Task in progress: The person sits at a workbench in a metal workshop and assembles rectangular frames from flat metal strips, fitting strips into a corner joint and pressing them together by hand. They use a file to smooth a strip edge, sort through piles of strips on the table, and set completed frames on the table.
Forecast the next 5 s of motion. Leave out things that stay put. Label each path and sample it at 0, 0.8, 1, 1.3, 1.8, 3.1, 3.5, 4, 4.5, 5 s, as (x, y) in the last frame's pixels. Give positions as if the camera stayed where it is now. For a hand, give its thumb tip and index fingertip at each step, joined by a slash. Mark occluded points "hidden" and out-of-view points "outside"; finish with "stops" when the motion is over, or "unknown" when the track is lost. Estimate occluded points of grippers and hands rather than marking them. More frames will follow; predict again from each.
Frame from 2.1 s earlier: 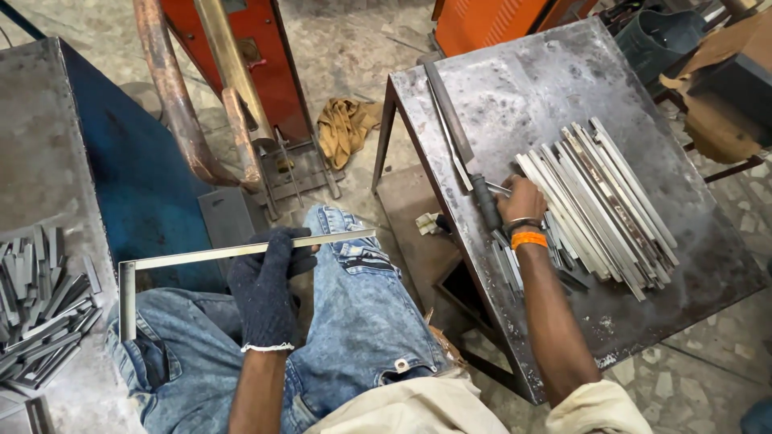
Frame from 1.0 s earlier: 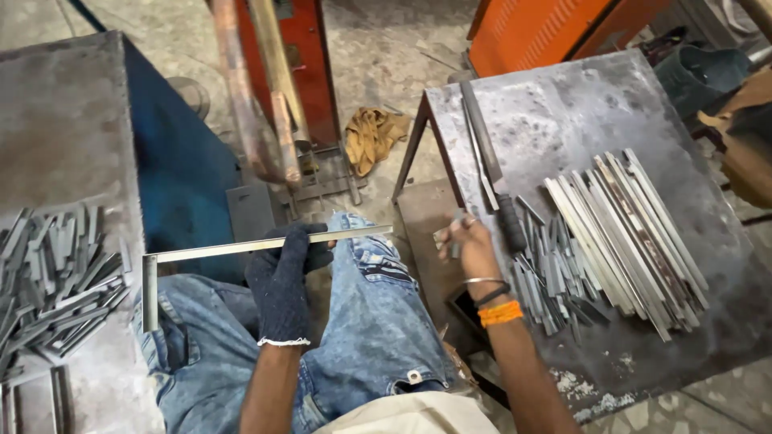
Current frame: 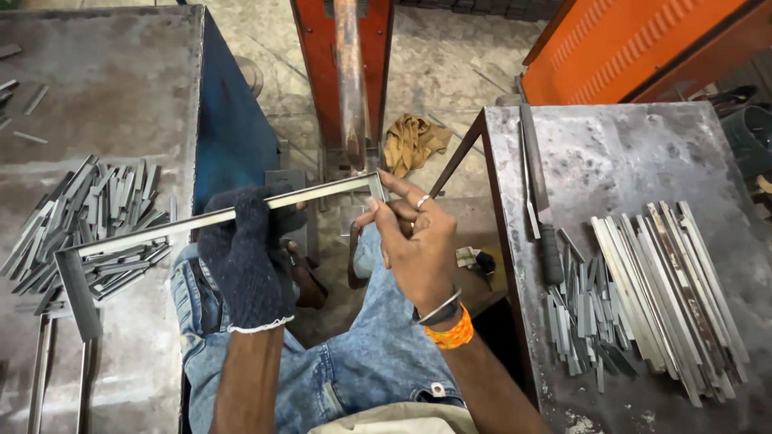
metal frame: (221, 217) (218, 216) (229, 218) (287, 223) hidden (282, 296) (302, 340) (350, 332) (345, 331) (349, 313)
short metal strip: (378, 192) (369, 196) (377, 201) (405, 207) hidden (249, 160) (292, 185) (325, 183) (318, 185) (319, 180)
long metal strip: hidden hidden hidden hidden hidden (649, 257) (427, 300) (389, 311) stops
left hand: (249, 199)/(258, 197) (246, 199)/(257, 200) (262, 202)/(269, 198) (297, 231)/(314, 248) (349, 268)/(356, 245) (255, 242)/(224, 201) (291, 275)/(261, 220) (318, 277)/(289, 222) (314, 275)/(295, 220) (315, 272)/(286, 218)
right hand: (376, 203)/(380, 175) (364, 204)/(369, 175) (373, 208)/(381, 179) (405, 222)/(453, 163) (503, 234)/(495, 226) (647, 225)/(667, 227) (410, 240)/(421, 198) (368, 242)/(376, 196) stops

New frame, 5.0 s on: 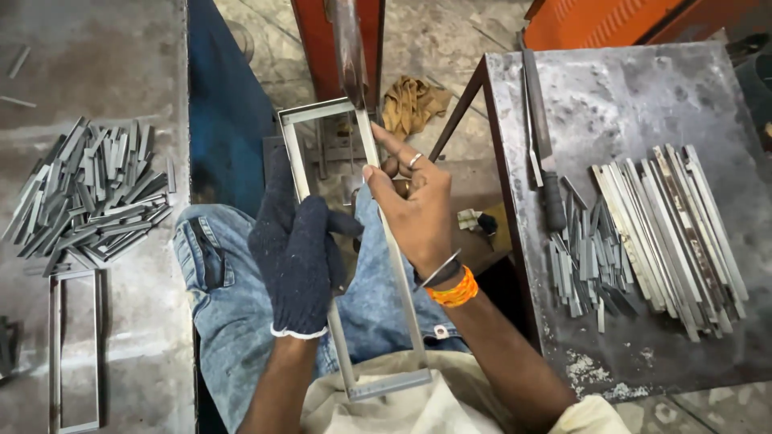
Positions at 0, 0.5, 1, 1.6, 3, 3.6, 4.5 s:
metal frame: (352, 247) (477, 160) (489, 128) (494, 128) (306, 209) (255, 179) (213, 155)
short metal strip: (316, 110) (354, 145) hidden hidden hidden hidden hidden
long metal strip: (393, 247) (478, 122) (497, 96) (499, 99) hidden hidden hidden
left hand: (316, 202)/(284, 150) (395, 227)/(379, 190) (376, 132)/(362, 108) (371, 134)/(359, 114) (365, 173)/(377, 159) (229, 118)/(280, 174) (211, 85)/(254, 144)
right hand: (367, 172)/(373, 126) (417, 129)/(417, 114) (417, 115)/(401, 97) (428, 119)/(396, 100) (434, 158)/(444, 123) (397, 152)/(402, 132) (372, 139)/(376, 112)

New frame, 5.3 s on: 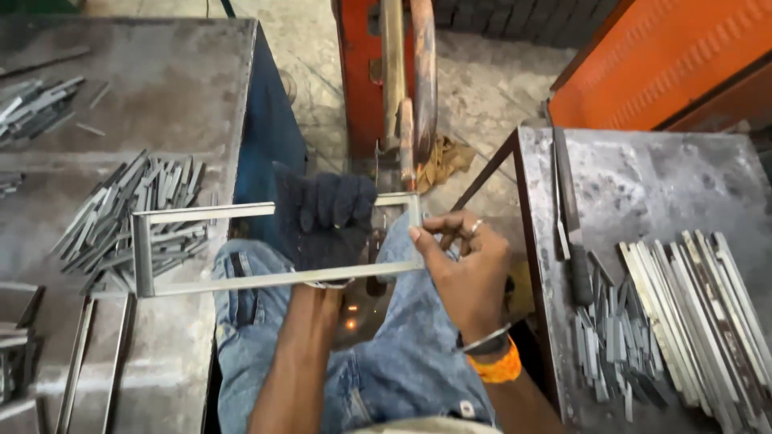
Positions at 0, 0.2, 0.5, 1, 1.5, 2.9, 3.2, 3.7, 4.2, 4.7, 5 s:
metal frame: (280, 245) (167, 269) (88, 297) (89, 357) (89, 357) (89, 357) hidden hidden hidden hidden hidden
pile of long metal strips: (700, 319) (700, 319) (700, 319) (700, 319) (700, 319) (700, 319) (700, 319) (700, 319) outside outside outside
left hand: (272, 168)/(301, 224) (245, 208)/(263, 238) (121, 309)/(102, 325) (140, 334)/(121, 333) (242, 228)/(236, 219) (506, 234)/(516, 230) (540, 242)/(543, 242) (633, 291)/(627, 283) (712, 365)/(702, 366) (743, 387)/(716, 363) (718, 372)/(693, 347)
right hand: (414, 228)/(427, 221) (383, 243)/(390, 239) (358, 276)/(367, 275) (352, 280)/(358, 279) (355, 289)/(372, 286) (542, 225)/(552, 218) (629, 270)/(632, 265) outside (767, 385)/outside (742, 365)/outside (712, 334)/(744, 330)

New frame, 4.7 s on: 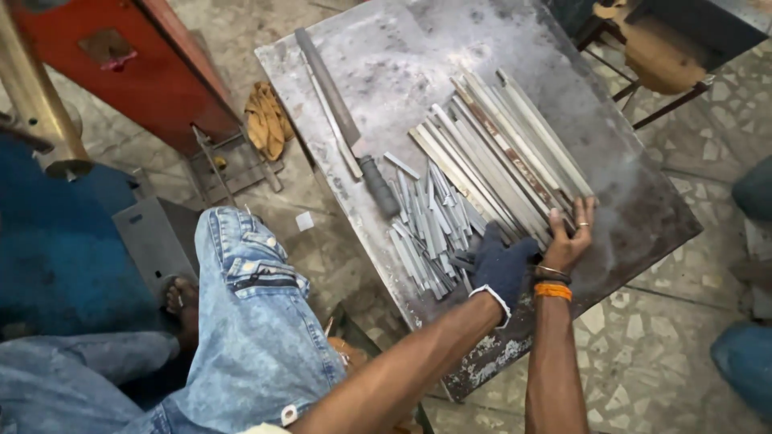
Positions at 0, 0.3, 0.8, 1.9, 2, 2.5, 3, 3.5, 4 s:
pile of long metal strips: (501, 157) (478, 148) (449, 116) (439, 112) (439, 112) (442, 107) (435, 109) stops
small bunch of long metal strips: (545, 135) (545, 135) (545, 135) (542, 149) (543, 149) (534, 131) (495, 87) stops
left hand: (535, 246)/(518, 230) (521, 238)/(504, 221) (509, 185)/(478, 176) (464, 160)/(461, 156) (464, 160)/(459, 151) (457, 162)/(438, 151) (425, 160)/(408, 150) (343, 184)/(338, 177) (359, 187)/(349, 168)
right hand: (554, 213)/(578, 197) (524, 196)/(549, 178) (499, 163)/(522, 147) (530, 158)/(571, 135) (540, 157)/(578, 139) (558, 177)/(569, 165) (518, 136)/(520, 119) (369, 174)/(377, 153) (375, 178)/(386, 166)

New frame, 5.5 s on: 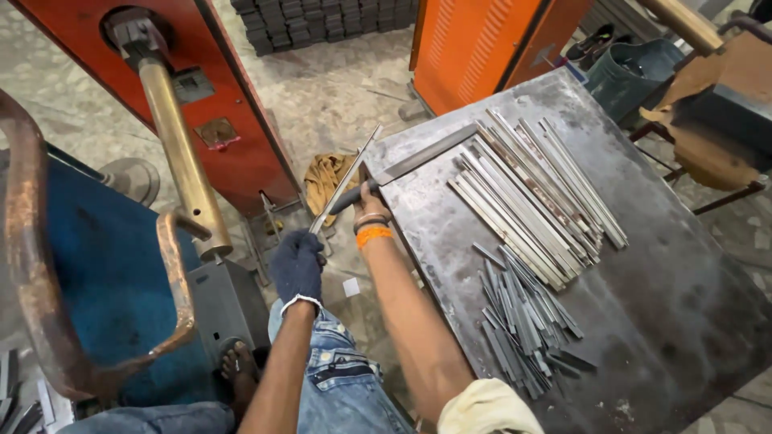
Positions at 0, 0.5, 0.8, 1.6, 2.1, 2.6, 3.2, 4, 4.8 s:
thin metal strip: (346, 180) (388, 173) (418, 137) stops
pile of short metal strips: (527, 319) (527, 319) (527, 319) (527, 319) (520, 283) (477, 228) (485, 235) (485, 245) (485, 245)
short metal strip: hidden hidden hidden hidden hidden hidden hidden (501, 260) (427, 276)
left hand: (311, 236)/(315, 235) (341, 222)/(347, 223) (331, 190)/(335, 192) (451, 258)/(424, 219) (550, 371)/(524, 295) (494, 298)/(474, 233) (488, 277)/(478, 239) (495, 247)/(497, 234) (433, 265)/(431, 246)
right hand: (367, 183)/(372, 181) (372, 190)/(354, 192) (396, 140)/(399, 142) (505, 263)/(517, 259) (528, 316)/(559, 289) (486, 258)/(509, 235) (517, 234)/(523, 236) (511, 257)/(509, 256) (544, 189)/(544, 187)

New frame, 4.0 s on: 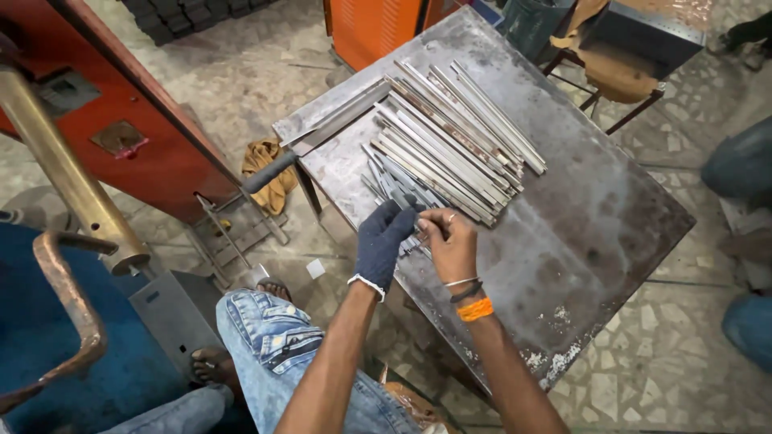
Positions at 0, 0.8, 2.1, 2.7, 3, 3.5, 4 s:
short metal strip: (416, 224) (349, 254) (320, 284) (119, 361) (9, 426) (10, 418) (30, 399)
long metal strip: hidden hidden hidden (294, 237) (165, 310) (150, 310) (155, 314)
left hand: (407, 213)/(410, 199) (350, 242)/(349, 224) (315, 268)/(318, 248) (138, 361)/(129, 346) outside (32, 427)/outside (39, 410)/(16, 393)
right hand: (425, 219)/(423, 218) (455, 147)/(455, 145) (460, 167)/(464, 166) (277, 238)/(267, 215) (130, 346)/(92, 325) (118, 344)/(81, 328) (109, 352)/(82, 335)

